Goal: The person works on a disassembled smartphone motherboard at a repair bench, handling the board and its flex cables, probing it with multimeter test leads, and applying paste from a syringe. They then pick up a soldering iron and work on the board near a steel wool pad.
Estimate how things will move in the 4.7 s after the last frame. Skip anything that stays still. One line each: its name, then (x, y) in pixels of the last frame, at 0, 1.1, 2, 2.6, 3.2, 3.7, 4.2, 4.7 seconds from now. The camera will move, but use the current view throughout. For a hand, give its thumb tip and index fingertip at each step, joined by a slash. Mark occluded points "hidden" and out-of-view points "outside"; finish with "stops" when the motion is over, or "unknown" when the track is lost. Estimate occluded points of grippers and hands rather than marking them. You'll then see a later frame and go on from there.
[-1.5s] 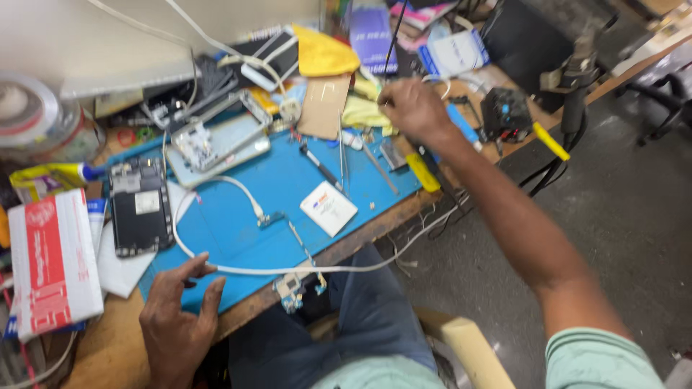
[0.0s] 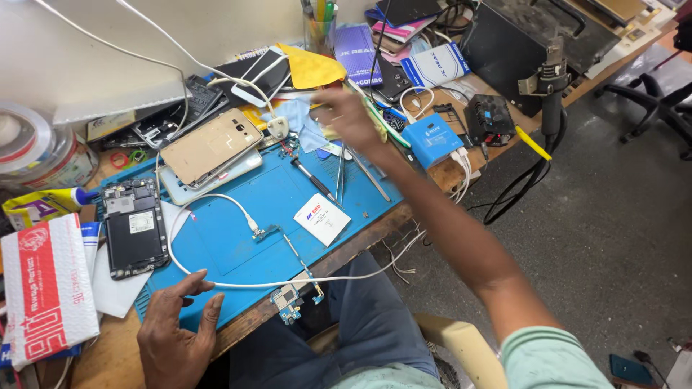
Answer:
pale yellow cloth: (354, 124) (354, 124) (328, 79) (300, 69) stops
light blue cloth: (299, 122) (299, 122) (299, 122) (319, 71) (355, 21) stops
pale yellow cloth: (359, 103) (359, 103) (359, 103) (359, 103) (381, 124) (311, 49) (315, 53) (315, 53)
flat purple box: (357, 54) (357, 54) (357, 54) (357, 54) (357, 54) (357, 54) (357, 54) (364, 24)
left hand: (221, 295)/(202, 271) (224, 292)/(205, 267) (226, 290)/(206, 265) (226, 292)/(206, 267) (223, 294)/(203, 268) (223, 296)/(203, 271) (224, 291)/(207, 266) (224, 280)/(211, 256)
right hand: (320, 117)/(311, 103) (368, 87)/(361, 72) (343, 78)/(352, 51) (329, 66)/(330, 61) (374, 101)/(374, 96) (351, 39)/(349, 24) (384, 93)/(389, 97) (360, 26)/(372, 19)

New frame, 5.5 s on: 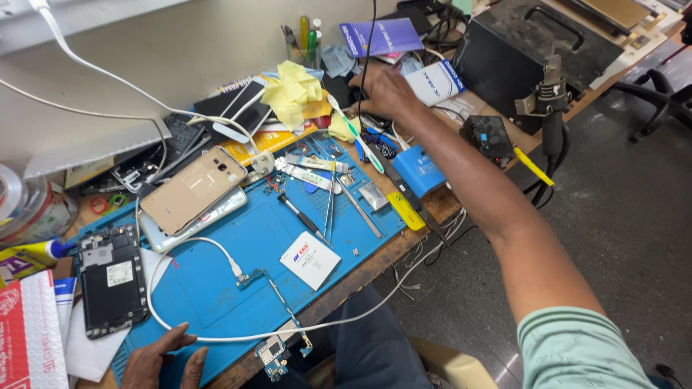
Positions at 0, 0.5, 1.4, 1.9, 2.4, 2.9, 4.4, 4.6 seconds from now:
gold smartphone: (337, 89) (337, 89) (350, 80) (352, 51) (361, 53) (344, 74) stops
left hand: (197, 350)/(178, 327) (200, 353)/(178, 330) (205, 345)/(186, 323) (214, 335)/(195, 305) (220, 332)/(203, 304) (210, 342)/(194, 317) (206, 351)/(187, 325) (205, 351)/(186, 323)
right hand: (352, 112)/(352, 82) (382, 125)/(386, 119) (351, 104)/(363, 86) (373, 58)/(378, 54) (379, 54)/(379, 55) (372, 95)/(373, 95) (366, 111)/(367, 102) (351, 133)/(361, 117)

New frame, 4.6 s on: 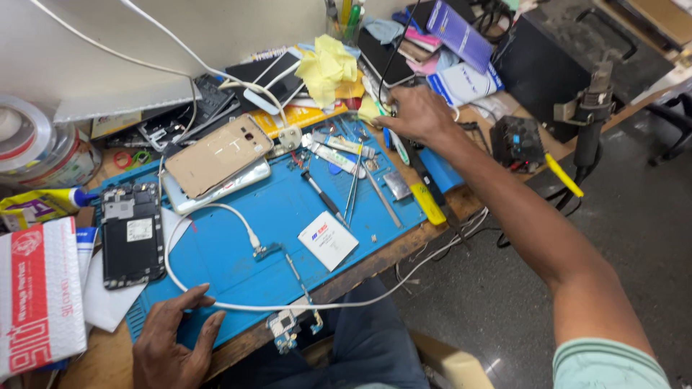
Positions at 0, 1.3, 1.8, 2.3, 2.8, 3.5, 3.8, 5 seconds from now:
red and white padded packet with blue box: (39, 294) (32, 270) outside outside outside stops
paste syringe with green plunger: hidden hidden hidden (12, 270) (1, 285) outside (156, 352) outside
white USB cable: (254, 308) (254, 308) (254, 308) (254, 308) (254, 308) (254, 308) (254, 308) (201, 321)
phone motherboard with narrow arm: (284, 326) (284, 326) (284, 326) (284, 326) (284, 326) (284, 326) (284, 326) (287, 350)
left hand: (217, 316)/(201, 287) (101, 292)/(15, 257) (49, 298)/outside outside (32, 258)/(28, 249) (53, 309)/(20, 307) (173, 338)/(168, 311) (275, 276)/(280, 273)
right hand: (381, 120)/(393, 104) (398, 185)/(400, 173) unknown

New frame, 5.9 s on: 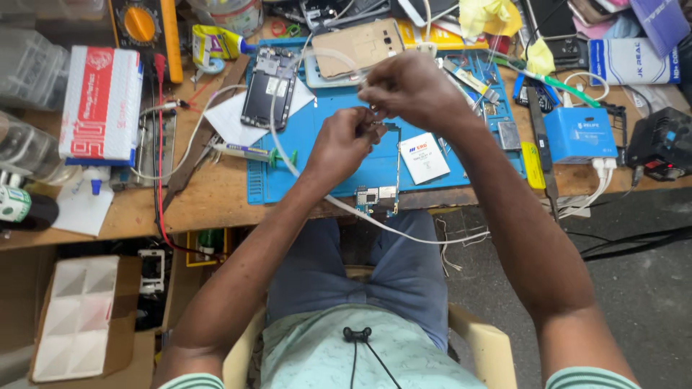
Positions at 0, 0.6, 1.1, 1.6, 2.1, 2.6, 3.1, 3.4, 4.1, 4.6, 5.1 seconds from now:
paste syringe with green plunger: (255, 153) (255, 153) (255, 153) (255, 153) (264, 157) (395, 217) (443, 117) (402, 98) (379, 93) stops
white USB cable: (297, 173) (320, 190) (321, 188) (286, 235) (440, 241) hidden hidden hidden hidden hidden hidden
phone motherboard with narrow arm: (373, 198) (371, 192) (368, 190) (364, 174) (363, 172) (363, 172) (366, 175) (367, 176) (363, 168) stops
left hand: (381, 130)/(374, 131) (278, 156)/(282, 138) (287, 175)/(303, 165) (323, 265)/(335, 262) (267, 167)/(284, 144) (363, 222)/(375, 206) (325, 149)/(332, 118) (327, 153)/(333, 126) stops
right hand: (365, 93)/(366, 87) (353, 103)/(349, 83) (392, 199)/(394, 176) (386, 170)/(388, 151) (449, 267)/(443, 245) (379, 241)/(400, 194) (428, 120)/(504, 83) (397, 109)/(450, 69) (379, 109)/(417, 73) (377, 111)/(411, 75) (376, 112)/(407, 76)

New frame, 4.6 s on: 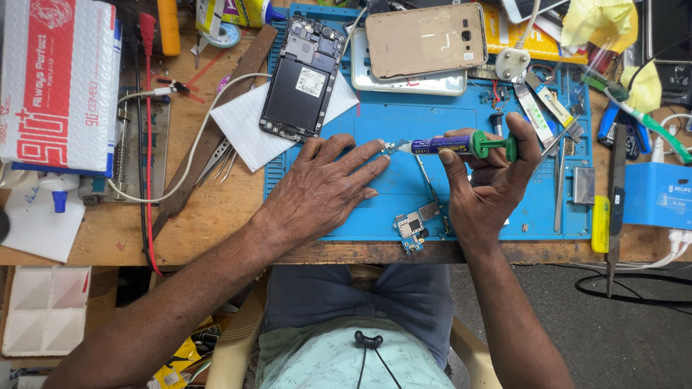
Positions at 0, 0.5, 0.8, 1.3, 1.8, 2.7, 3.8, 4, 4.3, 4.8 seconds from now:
paste syringe with green plunger: (456, 145) (453, 145) (453, 144) (453, 144) (453, 146) (453, 150) (467, 134) (454, 132) (471, 144) (471, 144)
phone motherboard with narrow arm: (413, 227) (413, 227) (412, 226) (412, 226) (412, 226) (412, 228) (413, 243) (413, 243) (410, 243) (394, 245)
left hand: (373, 199)/(381, 161) (372, 198)/(380, 161) (373, 199)/(379, 162) (372, 198)/(380, 160) (372, 198)/(380, 161) (373, 200)/(380, 162) (351, 178)/(349, 167) (310, 176)/(309, 172) (292, 271)/(287, 269) (388, 285)/(389, 237)
right hand: (442, 152)/(508, 126) (439, 153)/(500, 125) (438, 152)/(498, 125) (441, 152)/(501, 125) (439, 153)/(500, 127) (440, 156)/(500, 134) (466, 152)/(467, 116) (457, 139)/(456, 112) (419, 281)/(421, 234) (393, 263)/(403, 217)

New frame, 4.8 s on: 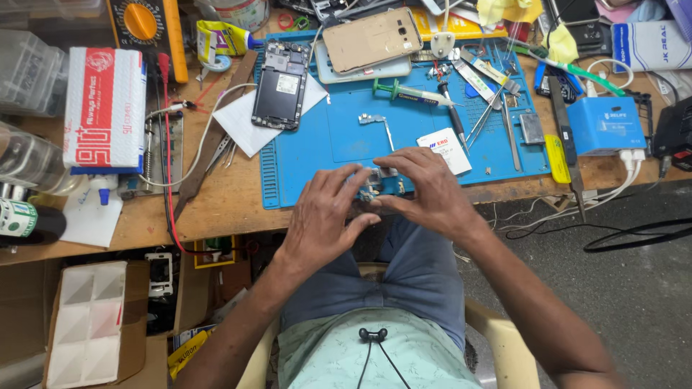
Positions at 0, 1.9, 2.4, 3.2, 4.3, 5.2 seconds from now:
red and white padded packet with blue box: (105, 108) (105, 108) (105, 108) (105, 108) (151, 99) (149, 127)
phone motherboard with narrow arm: (374, 186) (380, 173) stops
left hand: (373, 219)/(364, 171) outside (180, 28)/(171, 14) outside (169, 103)/(113, 63) (178, 138)/(188, 103)
right hand: (377, 205)/(377, 162) (478, 108)/(478, 103) (467, 150)/(468, 128) (470, 153)/(475, 133) (473, 149)/(475, 135) (481, 166)/(471, 139)

